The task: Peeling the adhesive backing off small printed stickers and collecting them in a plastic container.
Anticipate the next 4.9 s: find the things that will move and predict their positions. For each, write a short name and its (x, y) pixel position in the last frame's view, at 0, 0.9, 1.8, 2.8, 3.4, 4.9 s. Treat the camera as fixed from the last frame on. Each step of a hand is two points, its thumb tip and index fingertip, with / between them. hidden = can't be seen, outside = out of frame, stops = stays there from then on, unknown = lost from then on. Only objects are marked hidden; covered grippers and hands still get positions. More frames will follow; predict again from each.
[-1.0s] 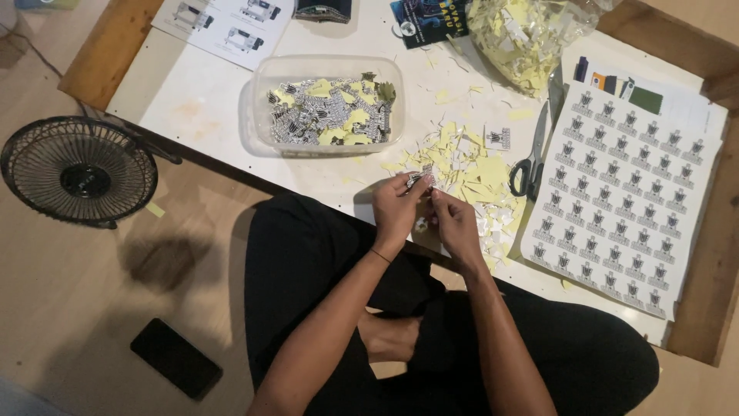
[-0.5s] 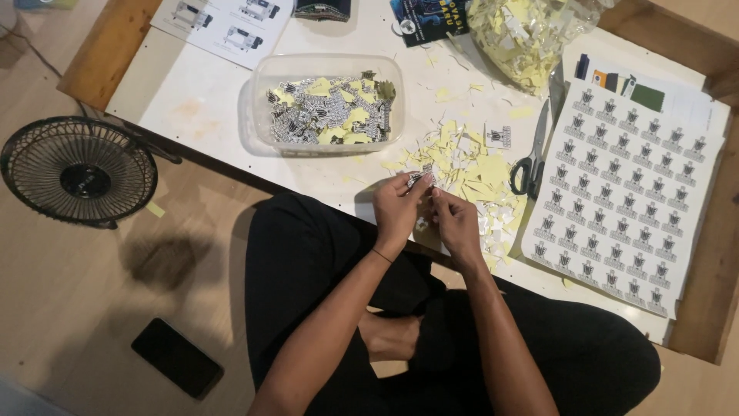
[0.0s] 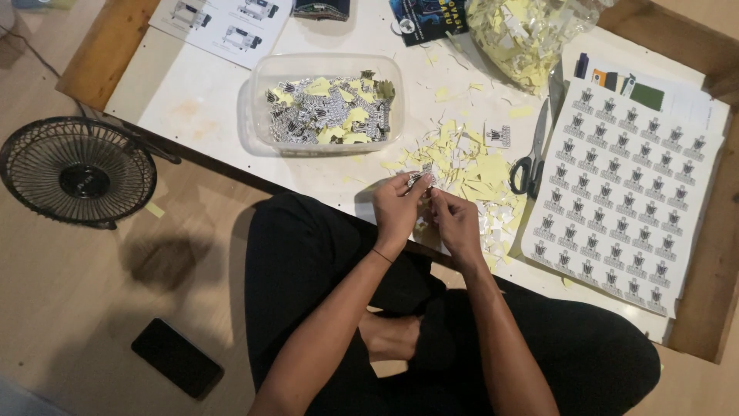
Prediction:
small printed sticker: (420, 178) (422, 178) (422, 182) (431, 162) (391, 127) hidden
small black snips: (432, 198) (434, 197) (431, 200) (458, 188) hidden (502, 210)
left hand: (427, 177)/(422, 177) (432, 181)/(424, 176) (430, 179)/(421, 176) (414, 154)/(433, 163) (411, 168)/(420, 169) (451, 195)/(439, 186)
right hand: (433, 189)/(430, 220) (436, 191)/(435, 219) (432, 194)/(424, 217) (438, 181)/(442, 179) (372, 124)/(376, 114) (470, 207)/(474, 189)

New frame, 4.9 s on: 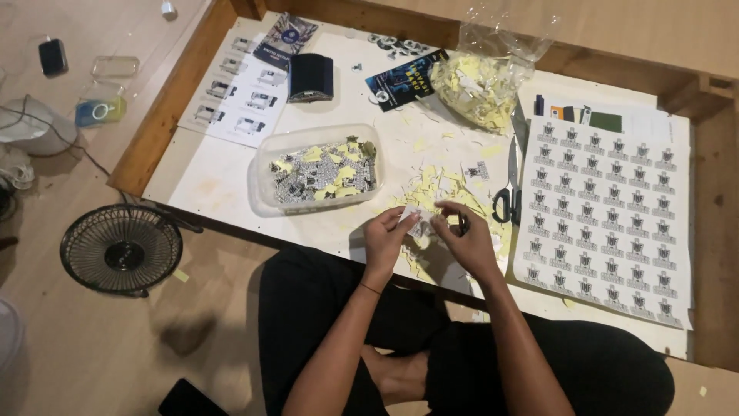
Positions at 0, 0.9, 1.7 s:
square white printed sticker: (413, 215) (411, 211) (393, 202)
small black snips: (462, 222) (458, 214) (418, 216)
left hand: (416, 215)/(408, 211) (416, 218)/(407, 199) (403, 209)/(399, 193)
right hand: (433, 222)/(435, 207) (446, 207)/(430, 214) (425, 221)/(413, 216)

